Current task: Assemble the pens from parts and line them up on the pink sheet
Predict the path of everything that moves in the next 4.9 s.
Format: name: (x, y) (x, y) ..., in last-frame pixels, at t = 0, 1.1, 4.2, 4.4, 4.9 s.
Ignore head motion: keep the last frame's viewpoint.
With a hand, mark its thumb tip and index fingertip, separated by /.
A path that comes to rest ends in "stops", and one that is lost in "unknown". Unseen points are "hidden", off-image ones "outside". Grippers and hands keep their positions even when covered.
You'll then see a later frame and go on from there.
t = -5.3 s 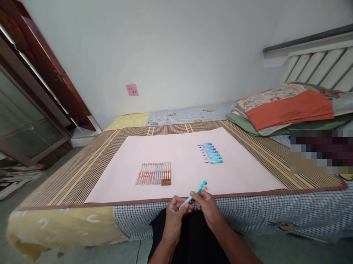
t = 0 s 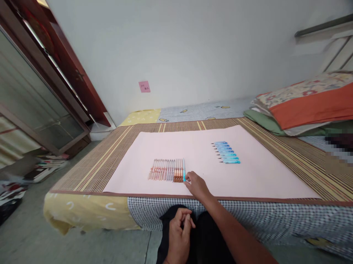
left hand: (190, 213)/(193, 215) (189, 213)/(193, 215) (178, 223)/(171, 214) (194, 235)/(183, 211) (187, 226)/(179, 210)
right hand: (187, 182)/(186, 180) (191, 183)/(187, 181) (247, 216)/(259, 233) (233, 217)/(241, 225) (238, 234)/(235, 220)

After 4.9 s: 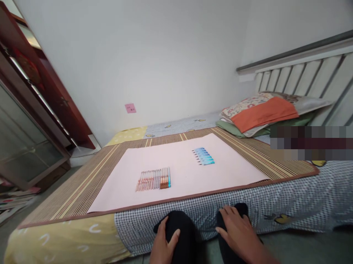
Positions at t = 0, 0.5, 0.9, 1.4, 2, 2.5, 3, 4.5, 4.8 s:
pale blue pen front barrel: hidden hidden (206, 163) (206, 163) (206, 166) (205, 164) (184, 162) hidden (185, 162)
white pen refill: hidden hidden (201, 160) (201, 160) (201, 160) (201, 160) hidden (194, 156) (194, 157)
left hand: (175, 232)/(168, 219) (180, 170)/(182, 171) (171, 159)/(171, 159) (172, 157)/(172, 158) (179, 158)/(180, 160) (187, 158)/(188, 161) (183, 163)/(183, 162) unknown
right hand: (220, 228)/(217, 216) (212, 210)/(206, 205) (216, 159)/(213, 158) (214, 163)/(211, 163) (213, 166)/(211, 166) (212, 165)/(209, 165) (196, 159)/(194, 159) (202, 152)/(202, 154) (200, 153)/(200, 156)

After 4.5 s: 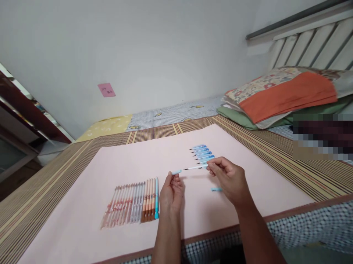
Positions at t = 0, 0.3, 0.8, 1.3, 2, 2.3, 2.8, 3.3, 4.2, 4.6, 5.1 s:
pale blue pen front barrel: hidden (180, 172) (185, 169) (185, 170) (184, 170) (185, 170) (183, 173) (179, 171) (174, 171) (162, 170) (164, 175)
white pen refill: (195, 168) (196, 169) (200, 166) (199, 167) (198, 167) (199, 165) (196, 170) (189, 175) (183, 180) stops
right hand: (210, 163)/(208, 165) (207, 165)/(205, 167) (208, 162)/(202, 162) (205, 162)/(203, 168) (203, 162)/(200, 166) (196, 164)/(195, 167) (194, 168)/(195, 169) (186, 175)/(184, 175) (184, 181)/(180, 182) stops

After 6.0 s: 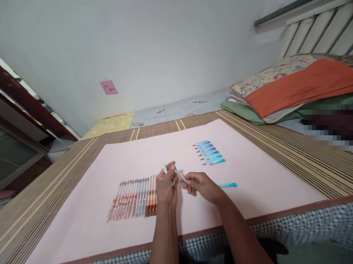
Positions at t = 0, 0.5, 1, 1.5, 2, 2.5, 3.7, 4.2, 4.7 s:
pale blue pen front barrel: (168, 174) (168, 171) (168, 178) (160, 178) (160, 175) (164, 175) (201, 187) (198, 190) (190, 185)
white pen refill: (183, 177) (186, 175) (185, 171) (183, 179) (180, 185) (182, 184) hidden hidden (189, 168)
left hand: (175, 165)/(173, 165) (178, 163)/(176, 166) (162, 162)/(172, 164) (150, 166)/(158, 164) (149, 166)/(159, 165) (153, 164)/(163, 164) (205, 179)/(204, 178) (201, 171)/(200, 181) (193, 167)/(196, 173)
right hand: (184, 181)/(183, 186) (187, 179)/(184, 181) (187, 177)/(183, 177) (191, 185)/(189, 187) (190, 189)/(189, 192) (190, 186)/(188, 189) (197, 165)/(192, 165) (195, 165)/(189, 168) (213, 168)/(210, 166)

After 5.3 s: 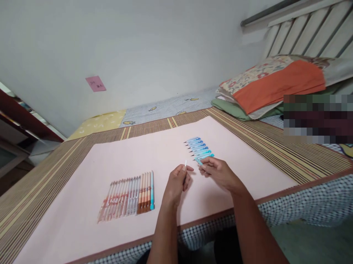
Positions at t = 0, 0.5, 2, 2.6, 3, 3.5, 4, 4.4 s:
pale blue pen front barrel: (185, 176) (187, 175) (192, 178) (173, 173) (170, 170) (168, 169) (156, 168) (164, 167)
white pen refill: (186, 165) (190, 169) hidden (172, 159) (168, 160) (166, 160) (154, 163) (163, 160)
turquoise pen rear barrel: (203, 163) (203, 165) (197, 154) (195, 161) (190, 165) (184, 163) (157, 168) (158, 166)
left hand: (188, 165)/(192, 170) (190, 170)/(195, 175) (195, 172)/(190, 164) (176, 166)/(176, 161) (172, 161)/(174, 163) (178, 165)/(175, 165) (165, 161)/(164, 162) (172, 163)/(173, 161)
right hand: (201, 166)/(200, 166) (201, 165)/(200, 163) (187, 165)/(190, 168) (204, 160)/(204, 161) (197, 164)/(192, 163) (188, 164)/(185, 163) (188, 160)/(186, 160) (186, 165)/(184, 166)

